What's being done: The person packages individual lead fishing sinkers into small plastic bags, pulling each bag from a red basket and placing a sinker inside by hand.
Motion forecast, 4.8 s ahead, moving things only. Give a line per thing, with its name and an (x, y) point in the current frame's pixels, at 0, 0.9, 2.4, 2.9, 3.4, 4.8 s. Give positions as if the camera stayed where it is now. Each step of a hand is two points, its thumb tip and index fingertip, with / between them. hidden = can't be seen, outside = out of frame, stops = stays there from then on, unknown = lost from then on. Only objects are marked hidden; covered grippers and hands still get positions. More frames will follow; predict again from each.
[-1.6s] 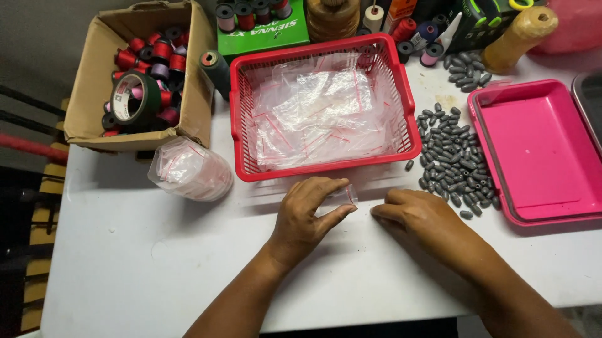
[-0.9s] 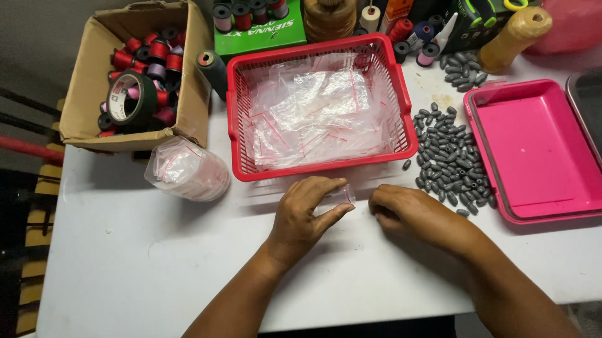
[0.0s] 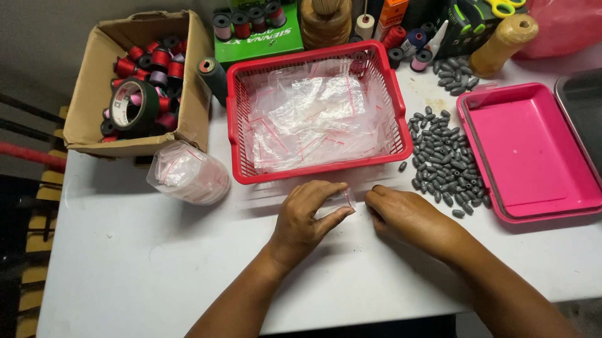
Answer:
right hand: (378, 215)/(375, 211) (388, 230)/(391, 224) unknown

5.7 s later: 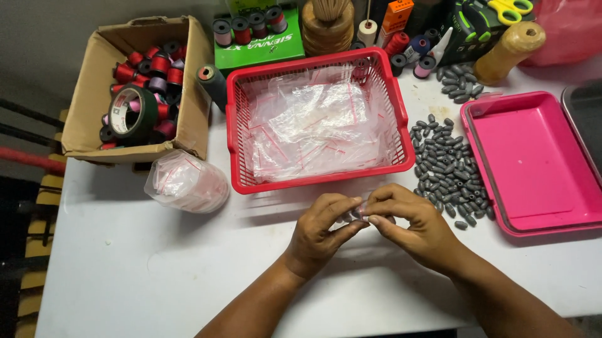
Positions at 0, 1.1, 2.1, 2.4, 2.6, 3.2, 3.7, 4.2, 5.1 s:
left hand: (364, 221)/(359, 197) (365, 224)/(361, 200) (358, 216)/(359, 208) (352, 210)/(355, 203) (346, 209)/(349, 199) (343, 207)/(350, 202) (349, 213)/(353, 203) (345, 216)/(352, 207) (351, 220)/(355, 213)
right hand: (371, 216)/(359, 212) (371, 207)/(362, 212) (365, 212)/(360, 215) (362, 207)/(354, 207) (355, 209)/(351, 204) (356, 210)/(349, 210) (355, 214)/(349, 209) (361, 214)/(362, 212) (361, 217)/(363, 218)

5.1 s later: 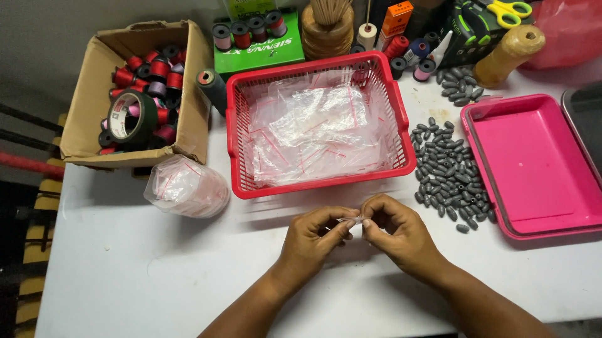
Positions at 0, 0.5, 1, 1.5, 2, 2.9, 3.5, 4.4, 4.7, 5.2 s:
small clear zip bag: (354, 222) (353, 221) (349, 223) (354, 225) (353, 222) (349, 220) (349, 216) (511, 125) (519, 110) (525, 104)
gray oval lead sinker: hidden hidden hidden hidden hidden hidden hidden (502, 130) (512, 113) (519, 110)
left hand: (352, 226)/(356, 218) (354, 224)/(353, 222) (351, 224)/(352, 223) (351, 226)/(347, 226) (348, 222)/(346, 224) (341, 218)/(338, 219) (342, 219)/(338, 220) (354, 225)/(350, 211) (353, 223)/(350, 215) (352, 222)/(350, 216)
right hand: (362, 222)/(364, 223) (360, 222)/(363, 224) (356, 224)/(357, 228) (363, 225)/(366, 229) (366, 221)/(367, 224) (359, 226)/(358, 226) (361, 220)/(358, 219) (525, 122)/(524, 118) (531, 105)/(532, 104) (540, 101)/(542, 101)

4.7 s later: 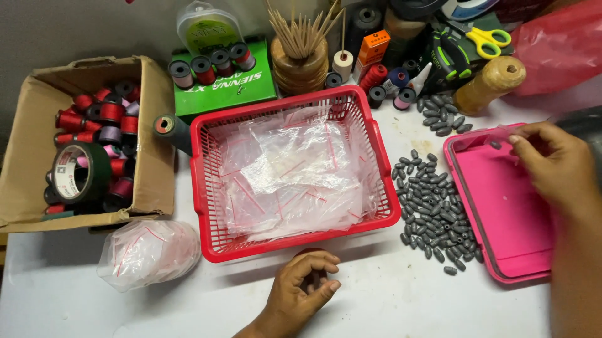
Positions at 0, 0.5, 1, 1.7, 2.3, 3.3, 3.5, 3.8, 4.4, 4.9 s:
small clear zip bag: (501, 142) (508, 136) (507, 136) (515, 134) (513, 134) (492, 139) (490, 139) (490, 137) (495, 139) (501, 139)
gray oval lead sinker: (495, 145) (502, 142) (501, 141) (508, 139) (507, 141) (476, 147) (474, 147) (475, 146) (479, 146) (481, 145)
right hand: (514, 138)/(514, 136) (522, 134)/(525, 134) (521, 135)/(524, 132) (528, 131)/(531, 130) (528, 132)/(529, 131) (509, 131)/(506, 130) (506, 132)/(502, 130) (507, 131)/(504, 128) (514, 128)/(511, 125) (523, 130)/(523, 126)

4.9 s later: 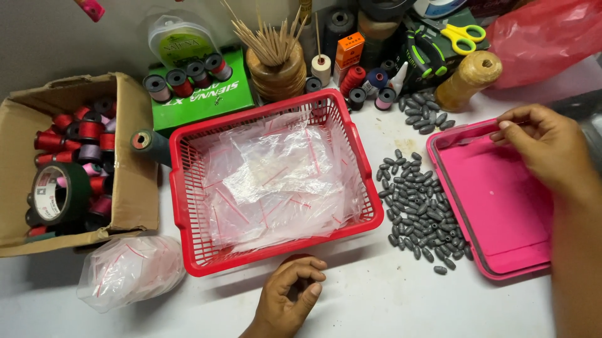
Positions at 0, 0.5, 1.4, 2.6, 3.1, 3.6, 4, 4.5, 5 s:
small clear zip bag: (483, 134) (486, 136) (484, 137) (482, 153) (475, 141) (472, 144) (470, 148) (466, 152) (466, 152)
gray oval lead sinker: (464, 142) (463, 142) (463, 144) (473, 159) (465, 140) (461, 142) stops
right hand: (503, 125)/(503, 121) (510, 120)/(510, 117) (510, 117)/(510, 115) (492, 145)/(490, 138) (489, 131)/(487, 123) (408, 156)/(409, 157) (412, 195)/(408, 178) (428, 201)/(424, 187) (430, 204)/(424, 188)

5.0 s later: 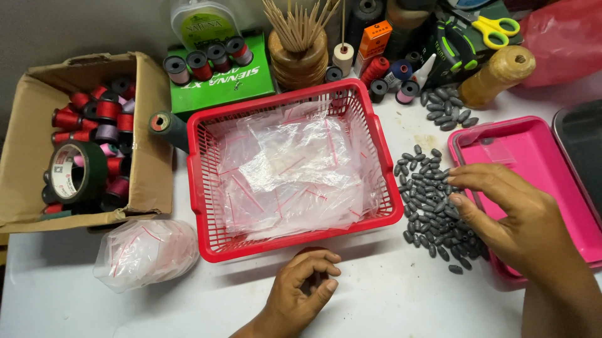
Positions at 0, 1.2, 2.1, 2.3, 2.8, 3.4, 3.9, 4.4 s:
left hand: (336, 283)/(337, 276) (334, 282)/(335, 276) (332, 283)/(334, 275) (332, 282)/(334, 275) (332, 282)/(334, 275) (108, 258)/(100, 263) (117, 263)/(110, 251) (77, 263)/(96, 244)
right hand: (455, 201)/(450, 184) (459, 195)/(455, 184) (455, 186)/(454, 177) (455, 186)/(454, 176) (461, 185)/(459, 175) (429, 207)/(419, 176) (404, 209)/(397, 176) (409, 201)/(403, 168)

